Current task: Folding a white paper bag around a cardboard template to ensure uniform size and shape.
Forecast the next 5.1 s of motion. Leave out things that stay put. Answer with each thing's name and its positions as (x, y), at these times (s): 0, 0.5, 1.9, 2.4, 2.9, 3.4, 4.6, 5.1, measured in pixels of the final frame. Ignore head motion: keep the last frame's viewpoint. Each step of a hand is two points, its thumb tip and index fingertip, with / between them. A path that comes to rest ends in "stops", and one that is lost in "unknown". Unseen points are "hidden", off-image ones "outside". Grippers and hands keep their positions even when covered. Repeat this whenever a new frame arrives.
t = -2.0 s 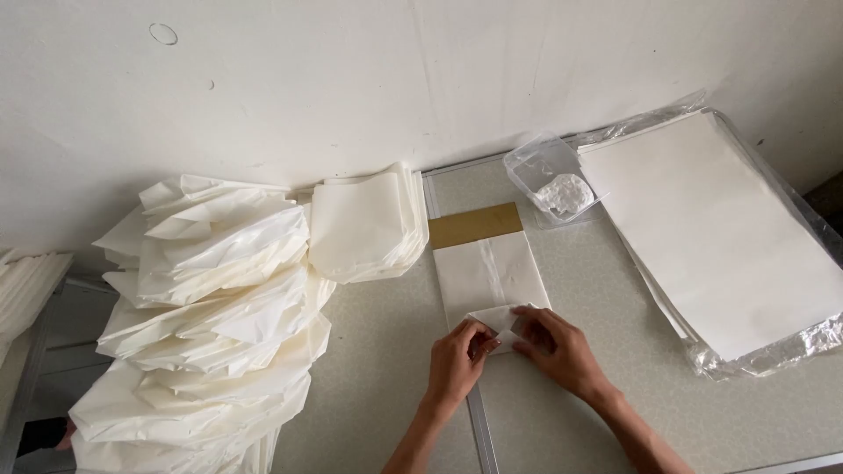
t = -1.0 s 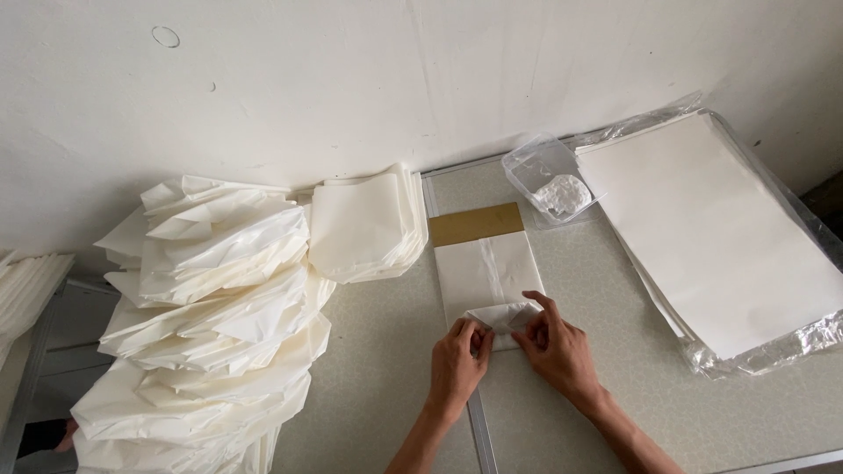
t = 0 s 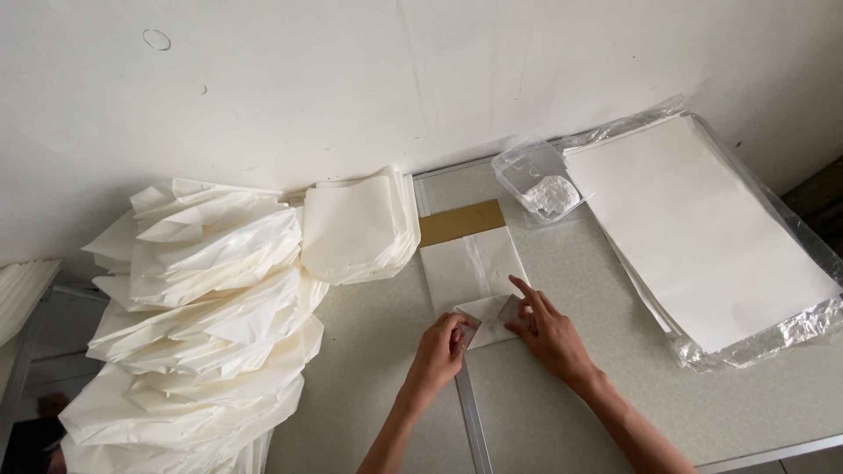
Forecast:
left hand: (462, 339)/(471, 329) (484, 337)/(473, 324) (477, 329)/(480, 330) (474, 317)/(474, 308) (482, 294)/(476, 261) (475, 295)/(465, 263) (485, 295)/(480, 266) (472, 244)/(466, 221)
right hand: (507, 327)/(512, 279) (501, 338)/(517, 273) (492, 339)/(489, 285) (496, 324)/(484, 283) (506, 310)/(500, 267) (483, 283)/(479, 243) (486, 293)/(492, 244) (500, 281)/(491, 243)

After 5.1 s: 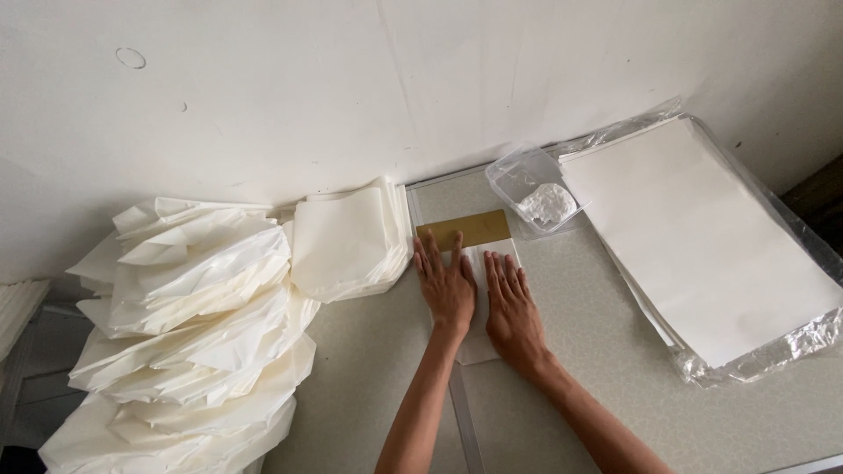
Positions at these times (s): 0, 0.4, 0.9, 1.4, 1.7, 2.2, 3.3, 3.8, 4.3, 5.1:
gold cardboard template: (468, 230) (463, 230) (464, 232) (463, 233) (465, 234) (474, 237) (380, 253) (414, 305) (407, 332) (415, 334)
folded white paper bag: (479, 295) (480, 297) (479, 296) (475, 300) (480, 302) (489, 307) (458, 279) (497, 305) (478, 306) (487, 306)
left hand: (466, 258)/(459, 234) (474, 269)/(467, 243) (472, 296)/(459, 269) (437, 308)/(433, 286) (437, 301)/(423, 285) (483, 315)/(435, 305) (445, 323)/(445, 331) (328, 326)/(389, 286) (410, 313)/(415, 323) (425, 316)/(425, 318)
right hand: (495, 296)/(485, 257) (492, 298)/(486, 258) (490, 292)/(491, 254) (498, 293)/(492, 256) (544, 289)/(548, 245) (550, 285)/(547, 256) (531, 291)/(548, 245) (544, 282)/(578, 244) (533, 283)/(546, 237) (541, 275)/(573, 236)

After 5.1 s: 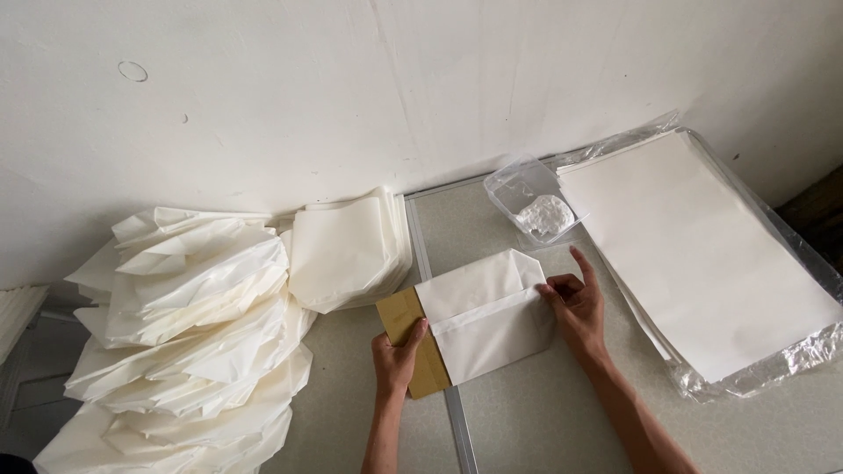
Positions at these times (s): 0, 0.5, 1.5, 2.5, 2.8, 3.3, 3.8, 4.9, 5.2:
gold cardboard template: (414, 344) (434, 337) (419, 355) (517, 354) (517, 354) (517, 354) (517, 354) (517, 354) (489, 345)
folded white paper bag: (486, 316) (513, 308) (585, 274) (455, 330) (452, 330) (451, 303) (342, 255) stops
left hand: (423, 326)/(423, 327) (413, 325)/(410, 325) (369, 342)/(366, 342) (404, 318)/(464, 300) (415, 363)/(465, 348) (438, 350)/(469, 341) (434, 310)/(455, 322) (503, 343)/(509, 363) (546, 408)/(538, 362)
right hand: (540, 286)/(572, 247) (557, 285)/(588, 245) (654, 277)/(682, 249) (472, 415)/(462, 363) (535, 300)/(550, 262) (498, 294)/(529, 236) (378, 227)/(406, 178) (505, 288)/(495, 267) (584, 258)/(603, 221)

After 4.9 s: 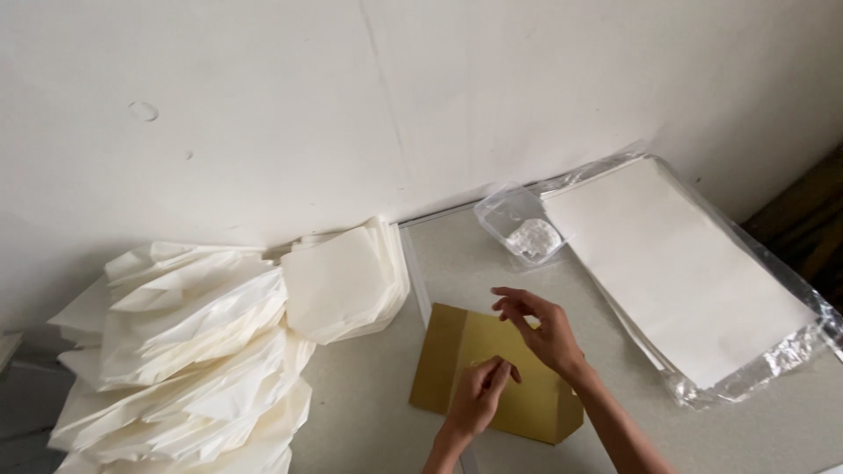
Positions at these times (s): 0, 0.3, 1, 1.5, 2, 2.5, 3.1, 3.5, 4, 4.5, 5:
gold cardboard template: (495, 373) (493, 367) (500, 346) (475, 327) (432, 304) (476, 330) (493, 326) (490, 332) stops
white paper sheet: (672, 269) (672, 269) (708, 310) (649, 317) (546, 334) (536, 407) stops
left hand: (509, 363)/(516, 384) (558, 426)/(544, 381) (562, 409)/(563, 386) (501, 368)/(502, 365) (378, 347)/(391, 349) (482, 363)/(482, 371) (459, 361)/(437, 323) (454, 348)/(433, 320) stops
right hand: (506, 308)/(495, 288) (576, 275)/(590, 240) (624, 279)/(635, 250) (554, 315)/(546, 268) (473, 405)/(451, 384) (568, 288)/(538, 270) (541, 320)/(527, 275) (525, 315)/(534, 271) (528, 318)/(532, 276) (528, 317)/(530, 279) (527, 318)/(528, 283)

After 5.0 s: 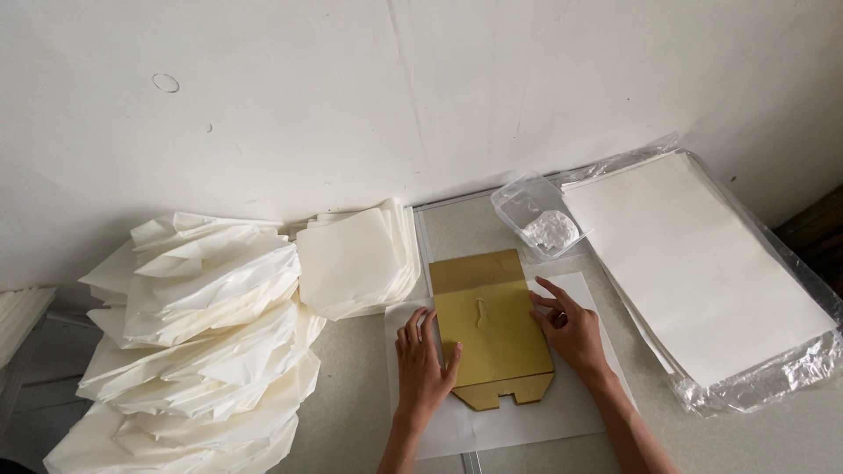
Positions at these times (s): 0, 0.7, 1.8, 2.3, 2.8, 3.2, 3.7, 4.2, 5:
white paper sheet: (507, 420) (507, 420) (511, 362) (510, 409) (516, 357) (519, 358) (526, 366) (531, 383) (528, 364)
left hand: (459, 343)/(436, 314) (441, 341)/(437, 315) (434, 342)/(436, 315) (434, 341)/(435, 314) (438, 341)/(440, 312) (440, 340)/(441, 314) (440, 341)/(441, 313) (484, 325)/(472, 295) (501, 305)/(509, 283)
right hand: (533, 314)/(538, 279) (550, 307)/(551, 275) (513, 312)/(509, 282) (541, 309)/(533, 280) (515, 320)/(512, 285) (503, 325)/(505, 283) (503, 324)/(506, 282) (503, 324)/(506, 283) (511, 407)/(534, 324)

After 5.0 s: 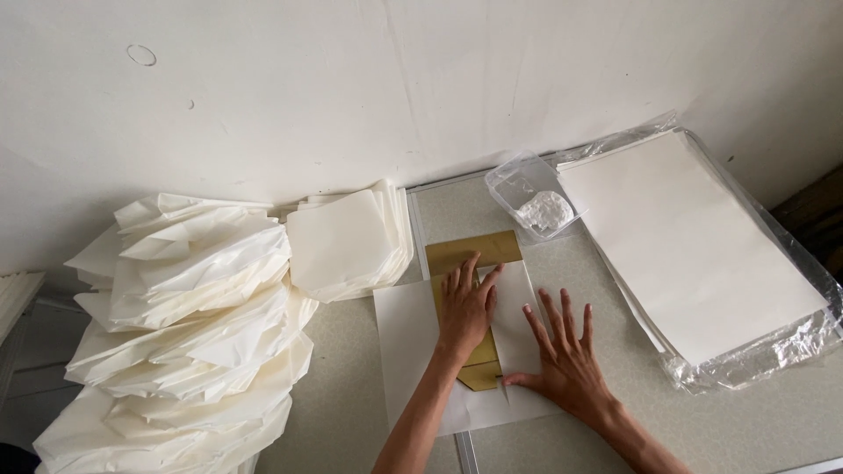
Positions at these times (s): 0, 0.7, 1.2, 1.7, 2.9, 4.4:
gold cardboard template: (474, 303) (456, 300) stops
white paper sheet: (510, 342) (499, 345) (499, 346) (499, 348) (491, 351) (496, 345)
left hand: (492, 287)/(500, 265) (477, 290)/(489, 268) (478, 291)/(497, 269) (471, 290)/(497, 262) (465, 316)/(459, 294) (480, 323)/(474, 296)
right hand: (501, 387)/(524, 306) (501, 274)/(504, 249) (508, 323)/(524, 256) (533, 406)/(544, 309) (470, 349)/(472, 286) (526, 243)/(535, 214)

